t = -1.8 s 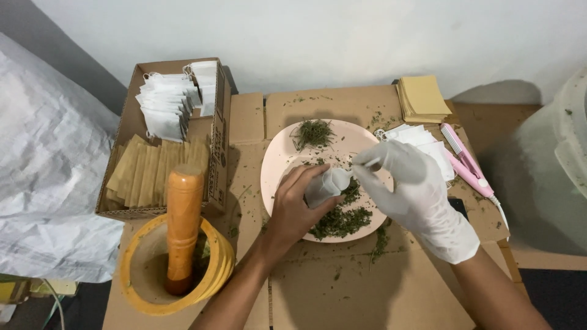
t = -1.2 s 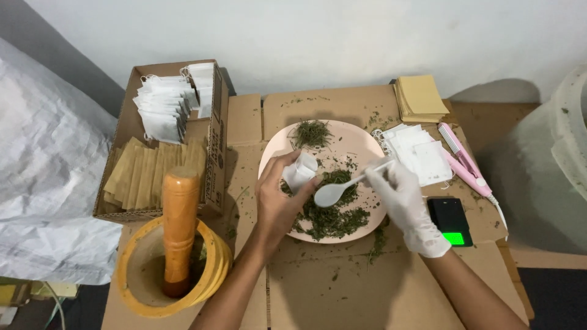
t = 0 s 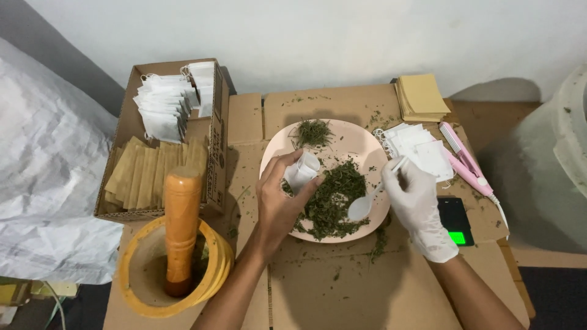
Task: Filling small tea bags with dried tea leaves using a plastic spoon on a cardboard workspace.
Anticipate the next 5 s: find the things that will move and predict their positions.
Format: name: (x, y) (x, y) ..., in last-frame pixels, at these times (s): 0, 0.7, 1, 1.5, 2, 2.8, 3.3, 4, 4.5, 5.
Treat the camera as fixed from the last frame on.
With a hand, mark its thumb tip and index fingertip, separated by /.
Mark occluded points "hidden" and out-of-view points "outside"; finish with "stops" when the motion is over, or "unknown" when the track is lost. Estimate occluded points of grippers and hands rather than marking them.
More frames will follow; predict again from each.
white plastic spoon: (374, 192) (375, 178) (351, 187) (386, 167) (374, 156) (380, 152) (381, 170) (371, 178) (360, 179) (396, 152)
white drawstring tea bag: (302, 171) (303, 172) (303, 172) (312, 179) (318, 183) (310, 174) (308, 172) (307, 172) (307, 173) (317, 180)
left hand: (324, 179)/(303, 155) (324, 180)/(303, 153) (325, 180)/(304, 153) (336, 189)/(316, 157) (338, 195)/(323, 163) (331, 184)/(311, 155) (329, 184)/(309, 157) (328, 182)/(308, 154) (328, 183)/(308, 155) (337, 192)/(320, 161)
right hand: (388, 167)/(383, 183) (386, 165)/(378, 174) (366, 178)/(361, 185) (408, 150)/(399, 162) (391, 139)/(381, 149) (402, 147)/(395, 152) (404, 147)/(398, 157) (386, 157)/(379, 172) (378, 160)/(371, 174) (420, 132)/(408, 141)

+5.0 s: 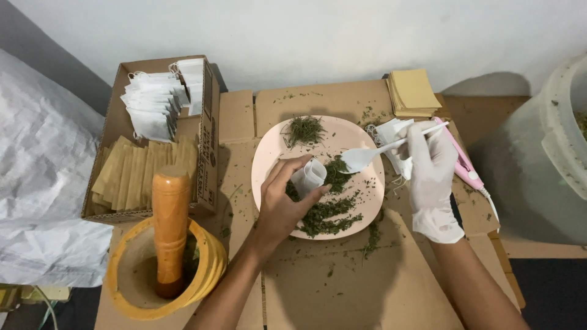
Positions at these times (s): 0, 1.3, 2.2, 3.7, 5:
white plastic spoon: (386, 148) (345, 189) (344, 180) (366, 175) (382, 158)
white drawstring tea bag: (308, 177) (289, 165) (291, 166) (294, 167) (308, 176)
left hand: (328, 189)/(311, 158) (307, 174)/(285, 149) (311, 174)/(289, 149) (316, 176)/(296, 152) (330, 188)/(311, 159)
right hand: (410, 127)/(398, 136) (353, 175)/(347, 185) (360, 163)/(352, 175) (374, 163)/(369, 174) (411, 156)/(398, 162)

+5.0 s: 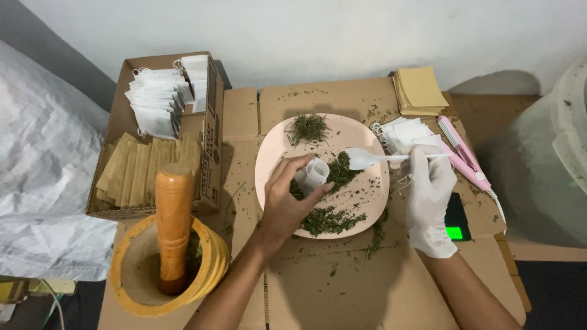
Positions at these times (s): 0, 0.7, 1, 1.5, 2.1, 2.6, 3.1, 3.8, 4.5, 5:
white plastic spoon: (387, 158) (345, 178) (366, 173) (372, 182) (339, 192) (369, 167) (362, 179) (339, 180) stops
white drawstring tea bag: (312, 175) (296, 165) (294, 163) (294, 164) (294, 164) (301, 169) (313, 183) (308, 167) (340, 176) (338, 184)
left hand: (334, 188)/(315, 159) (316, 177)/(295, 152) (314, 173)/(292, 148) (313, 173)/(291, 148) (314, 173)/(291, 147) (325, 181)/(304, 152) (338, 191)/(321, 160) (324, 182)/(306, 154) (341, 190)/(339, 180) (337, 184)/(339, 186)
right hand: (417, 157)/(404, 163) (358, 177)/(349, 177) (376, 167)/(367, 175) (383, 168)/(374, 175) (347, 182)/(343, 187) (395, 152)/(381, 162) (379, 179)/(368, 179) (334, 198)/(358, 162) (354, 184)/(352, 177) (347, 187)/(349, 182)

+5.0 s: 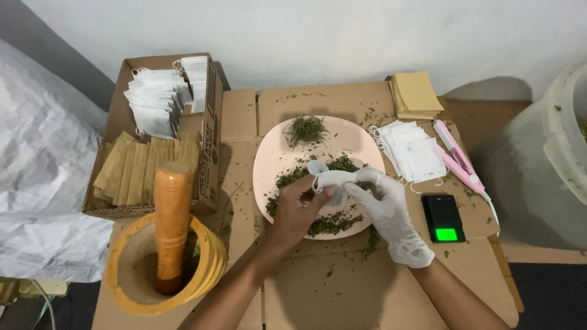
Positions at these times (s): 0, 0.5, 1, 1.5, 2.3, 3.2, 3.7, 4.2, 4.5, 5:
white drawstring tea bag: (335, 183) (333, 191) (335, 189) (337, 185) (340, 182) (384, 193) (458, 203) stops
left hand: (335, 183)/(336, 185) (330, 180)/(329, 193) (337, 188)/(333, 195) (340, 197)/(340, 185) (335, 188)/(335, 199) (367, 187)/(365, 188) (442, 186)/(438, 190) (453, 174)/(439, 177) (452, 179)/(443, 179) (453, 180)/(451, 176)
right hand: (344, 186)/(346, 182) (342, 187)/(343, 184) (343, 188)/(343, 184) (350, 182)/(349, 178) (360, 177)/(358, 169) (408, 192)/(410, 184) (486, 209)/(492, 204) (500, 209)/(499, 208) (503, 209)/(500, 212) (503, 209)/(498, 213)

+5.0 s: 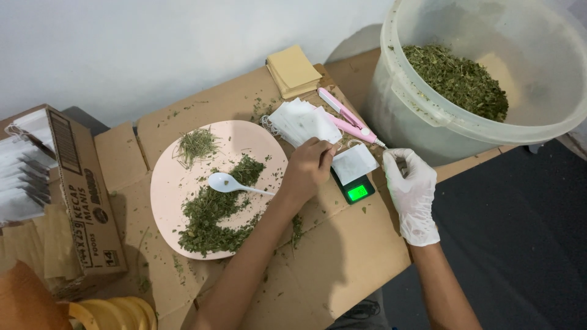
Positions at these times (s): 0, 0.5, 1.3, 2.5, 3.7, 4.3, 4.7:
white plastic spoon: (243, 187) (243, 187) (243, 187) (245, 191) (247, 159) (248, 160) (242, 172)
white drawstring tea bag: (353, 163) (353, 163) (353, 164) (191, 193) (193, 203) (180, 186) (195, 187)
left hand: (335, 148)/(333, 144) (337, 148)/(332, 147) (335, 148)/(332, 144) (188, 196)/(186, 198) (194, 205)/(198, 201) (174, 195)/(181, 183) (179, 197)/(191, 186)
right hand: (388, 156)/(386, 161) (387, 156)/(385, 160) (379, 158)/(381, 152) (243, 196)/(243, 185) (261, 160)/(250, 156) (254, 165)/(246, 160) (246, 175)/(236, 170)

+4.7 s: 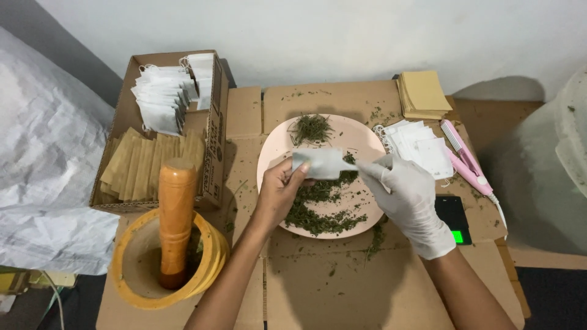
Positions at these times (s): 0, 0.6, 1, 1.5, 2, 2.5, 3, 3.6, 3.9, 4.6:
white drawstring tea bag: (317, 164) (319, 168) (315, 169) (306, 165) (315, 170) (309, 165) (311, 167) (314, 164) (316, 165) (296, 155)
left hand: (305, 167)/(313, 162) (309, 165)/(320, 164) (307, 162)/(318, 166) (291, 159)/(301, 154) (307, 166)/(318, 164) (295, 159)/(305, 155) (304, 163)/(313, 169) (302, 165)/(314, 165) (308, 162)/(320, 162) (281, 154)/(292, 148)
right hand: (366, 172)/(358, 164) (364, 177)/(355, 164) (360, 176)/(352, 166) (363, 172)/(361, 166) (360, 175)/(357, 169) (366, 169)/(367, 164) (365, 171)/(361, 166) (366, 169)/(358, 162) (363, 173)/(356, 163) (372, 167)/(373, 163)

